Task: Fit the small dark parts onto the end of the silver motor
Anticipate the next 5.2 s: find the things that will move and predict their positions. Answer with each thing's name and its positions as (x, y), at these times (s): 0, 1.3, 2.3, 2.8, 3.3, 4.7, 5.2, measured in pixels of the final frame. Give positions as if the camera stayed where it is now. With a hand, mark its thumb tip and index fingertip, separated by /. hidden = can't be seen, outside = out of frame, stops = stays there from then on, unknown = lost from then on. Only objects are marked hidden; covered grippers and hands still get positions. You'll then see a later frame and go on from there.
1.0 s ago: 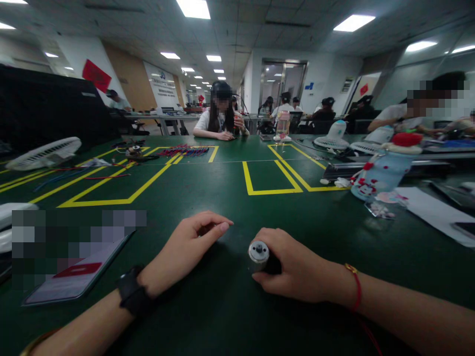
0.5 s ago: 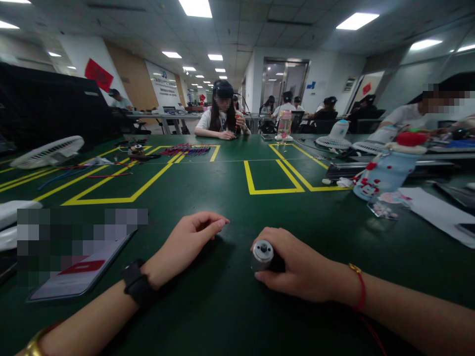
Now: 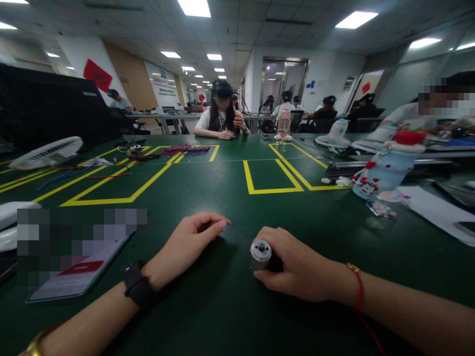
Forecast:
small dark metal ring: (261, 247) (240, 256) (237, 265) (237, 265) (237, 265) (259, 242) (260, 248)
left hand: (228, 223)/(231, 226) (238, 257)/(244, 257) (214, 213)/(218, 214) (202, 207)/(208, 204) (224, 244)/(231, 246) (253, 243)/(265, 243) (244, 234)/(255, 236)

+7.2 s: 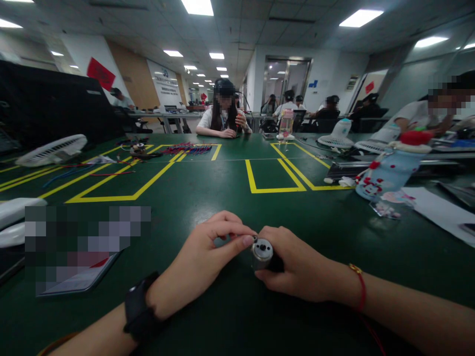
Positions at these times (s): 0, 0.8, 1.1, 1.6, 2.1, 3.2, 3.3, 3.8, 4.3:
small dark metal ring: (255, 238) (246, 264) (244, 265) (244, 265) (244, 265) (247, 244) (249, 234) (262, 242) (263, 243)
left hand: (250, 237)/(259, 238) (243, 262)/(249, 265) (240, 252)/(248, 254) (232, 232)/(240, 233) (234, 232)/(240, 231) (245, 244)/(248, 246) (247, 236)/(250, 236) (256, 241)/(263, 241) (258, 243)/(265, 246)

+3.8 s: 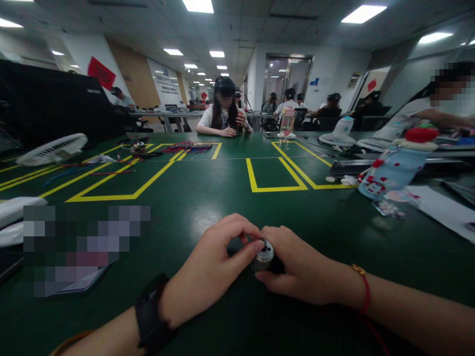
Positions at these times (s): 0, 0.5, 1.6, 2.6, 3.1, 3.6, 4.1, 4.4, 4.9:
small dark metal ring: (263, 241) (265, 243) (265, 248) (265, 248) (266, 246) (267, 245) (265, 243) (261, 237) (243, 257)
left hand: (258, 241)/(264, 241) (260, 243)/(266, 246) (246, 232)/(254, 235) (239, 225)/(243, 235) (264, 246)/(283, 240) (264, 245)/(268, 250) (261, 242)/(266, 249) (256, 235)/(262, 239) (242, 254)/(247, 258)

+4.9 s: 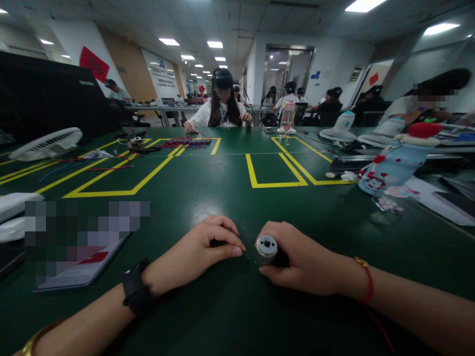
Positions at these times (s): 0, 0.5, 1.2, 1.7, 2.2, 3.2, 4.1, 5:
small dark metal ring: (243, 252) (244, 259) (242, 259) (242, 259) (242, 259) (264, 236) (264, 239) (267, 243)
left hand: (243, 250)/(248, 254) (243, 258)/(249, 259) (224, 209)/(232, 212) (225, 218)/(235, 214) (231, 248)/(240, 246) (257, 236)/(270, 232) (256, 238)/(271, 238) (234, 219)/(238, 220)

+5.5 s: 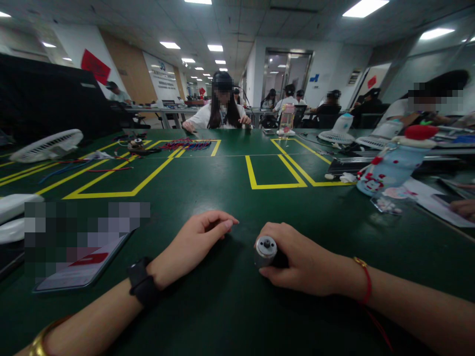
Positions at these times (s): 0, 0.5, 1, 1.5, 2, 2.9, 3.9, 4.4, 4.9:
small dark metal ring: (266, 243) (266, 243) (266, 243) (266, 243) (266, 243) (266, 243) (262, 235) (247, 255) (245, 260)
left hand: (234, 222)/(239, 225) (235, 223)/(239, 225) (235, 224)/(240, 227) (235, 224)/(240, 227) (235, 226)/(241, 229) (248, 231)/(259, 231) (258, 233)/(266, 234) (246, 254)/(254, 255) (244, 259)/(254, 259)

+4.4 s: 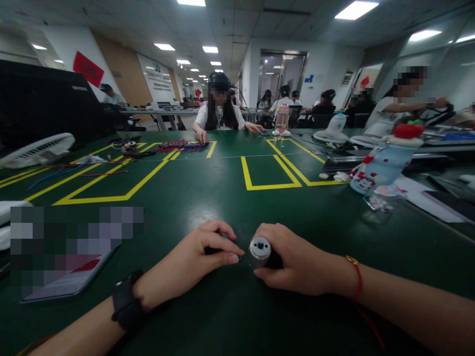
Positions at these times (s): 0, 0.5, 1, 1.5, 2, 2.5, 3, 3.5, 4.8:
small dark metal ring: (240, 257) (239, 262) (238, 262) (238, 262) (238, 262) (238, 262) (238, 262) (240, 265) (259, 242)
left hand: (239, 256)/(247, 257) (237, 261)/(247, 260) (222, 222)/(229, 220) (224, 227)/(230, 227) (225, 231)/(232, 231) (224, 235)/(233, 236) (234, 268)/(242, 258) (239, 267)/(241, 265) (252, 242)/(274, 238)

